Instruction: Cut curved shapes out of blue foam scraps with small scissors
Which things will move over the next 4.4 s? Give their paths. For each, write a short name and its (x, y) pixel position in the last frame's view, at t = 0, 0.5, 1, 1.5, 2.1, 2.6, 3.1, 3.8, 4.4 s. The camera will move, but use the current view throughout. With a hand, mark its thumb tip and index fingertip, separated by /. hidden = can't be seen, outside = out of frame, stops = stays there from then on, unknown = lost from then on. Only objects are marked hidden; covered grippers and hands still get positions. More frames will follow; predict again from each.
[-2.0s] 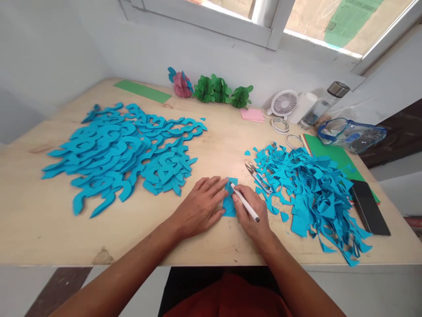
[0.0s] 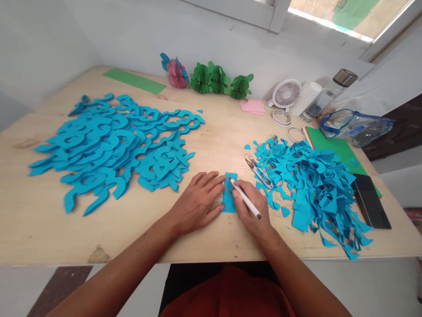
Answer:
white pen: (246, 199) (248, 195) (245, 196) (246, 198) (248, 202) (250, 203) (250, 201) (247, 197) (250, 211)
right hand: (236, 194)/(231, 186) (237, 190)/(231, 186) (234, 190)/(228, 188) (235, 192)/(229, 188) (237, 195)/(231, 192) (238, 196)/(232, 195) (238, 195)/(233, 196) (236, 192)/(231, 193) (237, 204)/(231, 204)

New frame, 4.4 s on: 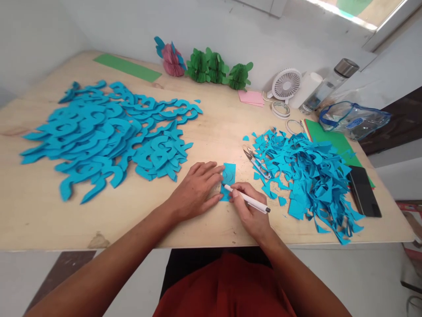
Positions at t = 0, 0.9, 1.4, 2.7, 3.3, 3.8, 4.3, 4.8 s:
white pen: (248, 199) (246, 198) (249, 199) (251, 202) (249, 198) (250, 197) (284, 177) (281, 163)
right hand: (235, 192)/(229, 192) (235, 192)/(228, 192) (237, 193)/(231, 194) (237, 195)/(233, 199) (234, 194)/(229, 198) (239, 191)/(234, 195) (285, 174)/(278, 164) (261, 171)/(258, 167)

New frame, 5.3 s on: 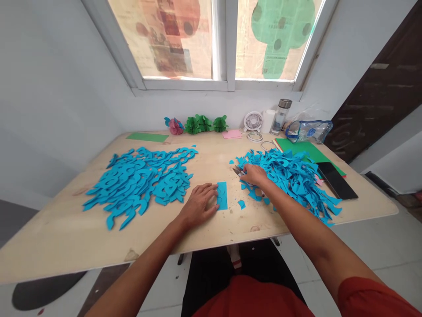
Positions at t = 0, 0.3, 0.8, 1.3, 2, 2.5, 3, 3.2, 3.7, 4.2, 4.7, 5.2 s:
small scissors: (239, 172) (235, 169) (237, 175) (232, 182) (232, 181) (231, 180) (230, 182) (230, 182) (230, 182) (236, 177) (236, 163) (232, 165)
blue rectangular foam strip: (222, 195) (222, 195) (222, 195) (222, 195) (222, 195) (222, 195) (222, 195) (222, 195) (221, 196) (223, 192) (225, 176) (218, 168)
small curved blue cutout: hidden hidden hidden hidden hidden (217, 194) (196, 191) stops
left hand: (217, 206)/(220, 196) (217, 207)/(220, 197) (218, 207)/(221, 197) (216, 203)/(215, 203) (215, 199)/(216, 199) (219, 198)/(219, 198) (198, 184)/(198, 185) (217, 191)/(214, 190) (220, 190)/(218, 185) (221, 184)/(216, 177) (224, 170)/(220, 167) (220, 165)/(217, 169)
right hand: (243, 177)/(244, 174) (241, 172)/(241, 174) (234, 176)/(234, 181) (231, 186)/(230, 189) (232, 185)/(230, 187) (232, 186)/(230, 187) (230, 186)/(228, 188) (230, 186)/(229, 189) (230, 187)/(228, 189) (234, 182)/(231, 186) (227, 168)/(230, 171) (235, 159)/(227, 168)

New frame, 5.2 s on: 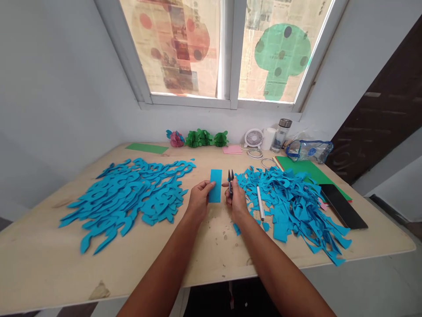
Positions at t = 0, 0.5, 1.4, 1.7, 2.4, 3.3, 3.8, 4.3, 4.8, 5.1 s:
small scissors: (231, 183) (231, 182) (234, 181) (228, 189) (218, 195) (217, 195) (217, 194) stops
blue rectangular foam strip: (216, 186) (217, 183) (216, 176) (206, 173) (200, 176) stops
right hand: (234, 178)/(225, 186) (222, 183)/(225, 188) (233, 177)/(228, 184) (229, 179)/(223, 188) (218, 184)/(212, 195) (217, 185)/(214, 198) stops

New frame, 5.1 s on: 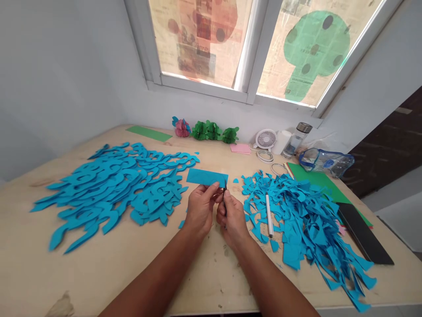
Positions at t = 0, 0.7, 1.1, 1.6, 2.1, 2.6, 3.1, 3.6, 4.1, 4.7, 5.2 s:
left hand: (222, 184)/(215, 189) (223, 184)/(219, 194) (222, 182)/(215, 200) (221, 184)/(217, 192) (221, 185)/(217, 192) (221, 184)/(218, 190) (220, 185)/(219, 189) (222, 185)/(221, 190) (219, 185)/(218, 189) (221, 183)/(220, 186) (221, 183)/(221, 186)

